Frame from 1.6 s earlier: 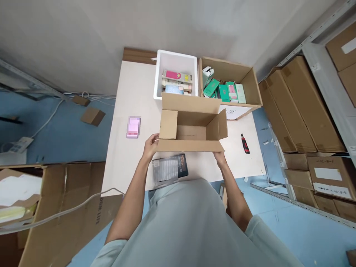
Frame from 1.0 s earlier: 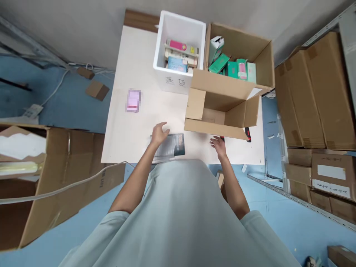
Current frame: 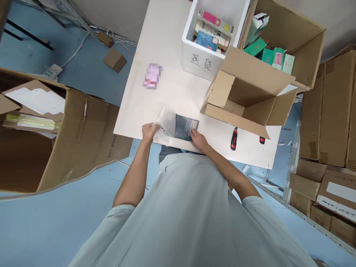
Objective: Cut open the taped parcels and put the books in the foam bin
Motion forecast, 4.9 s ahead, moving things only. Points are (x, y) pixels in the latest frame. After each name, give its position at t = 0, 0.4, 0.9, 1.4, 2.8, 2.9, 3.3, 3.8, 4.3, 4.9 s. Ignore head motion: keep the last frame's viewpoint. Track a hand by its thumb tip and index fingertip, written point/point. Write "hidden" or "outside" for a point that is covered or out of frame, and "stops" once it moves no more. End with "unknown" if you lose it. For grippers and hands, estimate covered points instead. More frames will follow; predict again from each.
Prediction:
translucent white wrapping bag: (165, 125) (161, 95) (216, 94) (263, 85) (246, 112) stops
dark paperback book: (182, 128) (181, 122) (190, 125) (190, 125) (184, 117) (184, 115) (213, 10) hidden hidden hidden
left hand: (159, 126)/(159, 127) (150, 97)/(149, 98) (226, 89)/(223, 67) (251, 96)/(255, 95) (174, 115)/(168, 121) (174, 113)/(169, 119) (163, 94)/(173, 86) unknown
right hand: (192, 141)/(189, 132) (185, 129)/(191, 113) (231, 111)/(234, 90) (264, 89)/(266, 75) (179, 138)/(186, 127) (178, 136)/(185, 126) (222, 73)/(195, 77) (245, 73)/(223, 55) (217, 80)/(217, 60) (281, 77)/(246, 76)

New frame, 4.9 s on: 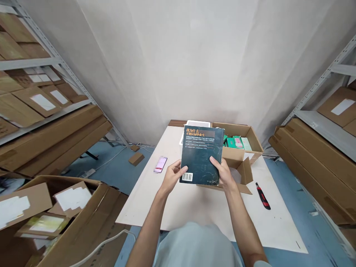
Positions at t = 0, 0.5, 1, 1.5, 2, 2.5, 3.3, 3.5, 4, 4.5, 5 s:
open cardboard box: (236, 171) (236, 171) (236, 171) (236, 171) (236, 171) (236, 171) (236, 171) (236, 171) (236, 171) (236, 171) (222, 168)
dark paperback book: (201, 155) (192, 152) (199, 159) (198, 157) (196, 172) (194, 161) (190, 167) (191, 192) (193, 184) (197, 135) (197, 135)
left hand: (188, 165)/(189, 159) (189, 162)/(189, 163) (190, 164)/(187, 155) (184, 165)/(184, 160) (180, 165)/(178, 166) (179, 164)/(178, 152) (166, 162)/(171, 173) (175, 185)/(176, 185) (176, 181)/(176, 174) (181, 139)/(179, 136) (200, 166)/(199, 167)
right hand: (210, 157)/(205, 157) (198, 159)/(200, 149) (204, 160)/(204, 163) (205, 162)/(204, 160) (206, 166)/(203, 161) (208, 162)/(207, 153) (205, 166)/(202, 173) (201, 189)/(200, 186) (198, 181)/(196, 177) (223, 139)/(223, 138) (254, 175)/(250, 177)

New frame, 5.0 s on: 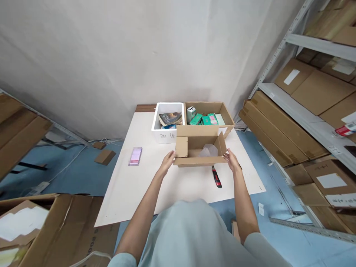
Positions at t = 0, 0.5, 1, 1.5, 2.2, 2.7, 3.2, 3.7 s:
open cardboard box: (199, 147) (193, 147) (230, 172) (296, 249) (284, 258) (284, 258) (284, 258) hidden
left hand: (177, 150)/(176, 151) (170, 153)/(170, 149) (199, 177)/(200, 168) (273, 236)/(268, 218) (263, 232)/(259, 225) (210, 201)/(206, 198) (138, 217)/(142, 212) outside/(64, 265)
right hand: (227, 147)/(224, 150) (222, 158)/(220, 151) (263, 219)/(262, 204) outside outside (241, 210)/(236, 206) (172, 206)/(173, 201) (98, 213)/(107, 208)

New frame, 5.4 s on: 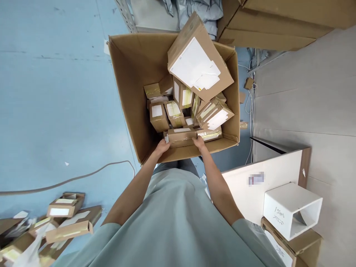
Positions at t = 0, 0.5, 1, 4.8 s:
flat taped cardboard parcel: (182, 136) (180, 133) (208, 149) outside
large yellow-taped cardboard parcel: (199, 59) (199, 59) (199, 59) (245, 216)
left hand: (172, 142)/(170, 140) (167, 132)/(162, 128) (184, 146)/(181, 139) (250, 259)/(238, 245)

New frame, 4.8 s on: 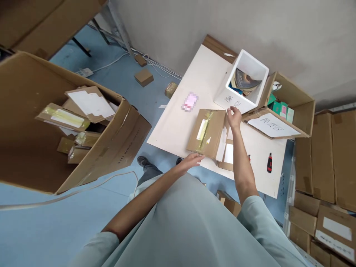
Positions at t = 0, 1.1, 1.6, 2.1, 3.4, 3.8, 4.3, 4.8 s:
flat taped cardboard parcel: (226, 154) hidden hidden hidden (236, 156) (244, 147) (265, 146) (274, 145)
large yellow-taped cardboard parcel: (207, 133) (224, 137) (224, 137) (224, 137) (224, 137) (224, 137) (242, 137) (253, 134)
small yellow-taped cardboard parcel: (92, 104) (93, 109) (99, 113) (103, 119) (191, 131) (195, 133) (212, 131) (221, 126)
left hand: (207, 156)/(203, 158) (53, 143)/(65, 147) (75, 138)/(79, 142) (58, 132)/(84, 138) (194, 138)/(185, 131) (198, 137)/(192, 132) (219, 137)/(215, 135) (229, 134)/(224, 130)
right hand: (227, 105)/(227, 106) (45, 96)/(57, 91) (65, 105)/(70, 109) (69, 93)/(90, 99) (230, 164)/(239, 167) (237, 158)/(237, 157) (250, 150)/(251, 150) (261, 147)/(261, 146)

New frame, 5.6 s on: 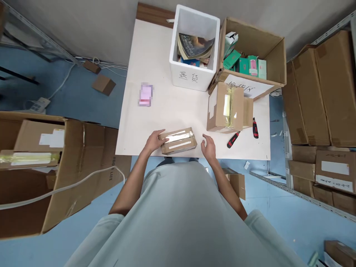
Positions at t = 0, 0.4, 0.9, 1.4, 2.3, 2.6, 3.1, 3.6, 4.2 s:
small yellow-taped cardboard parcel: (178, 140) (175, 143) (168, 140) (168, 141) (165, 134) (166, 133) (170, 135) (152, 132) (163, 134)
left hand: (169, 139)/(164, 132) (163, 153)/(163, 145) (151, 139)/(151, 136) (154, 154)/(153, 145) (148, 139)/(147, 134) (150, 142)/(149, 133) (159, 148)/(161, 136) (137, 136)/(138, 132) (142, 139)/(145, 139)
right hand: (204, 141)/(201, 134) (189, 152)/(191, 143) (182, 143)/(187, 138) (183, 151)/(182, 149) (178, 139)/(183, 137) (180, 139)/(186, 136) (186, 140)/(192, 137) (149, 147)/(154, 135) (174, 141)/(179, 135)

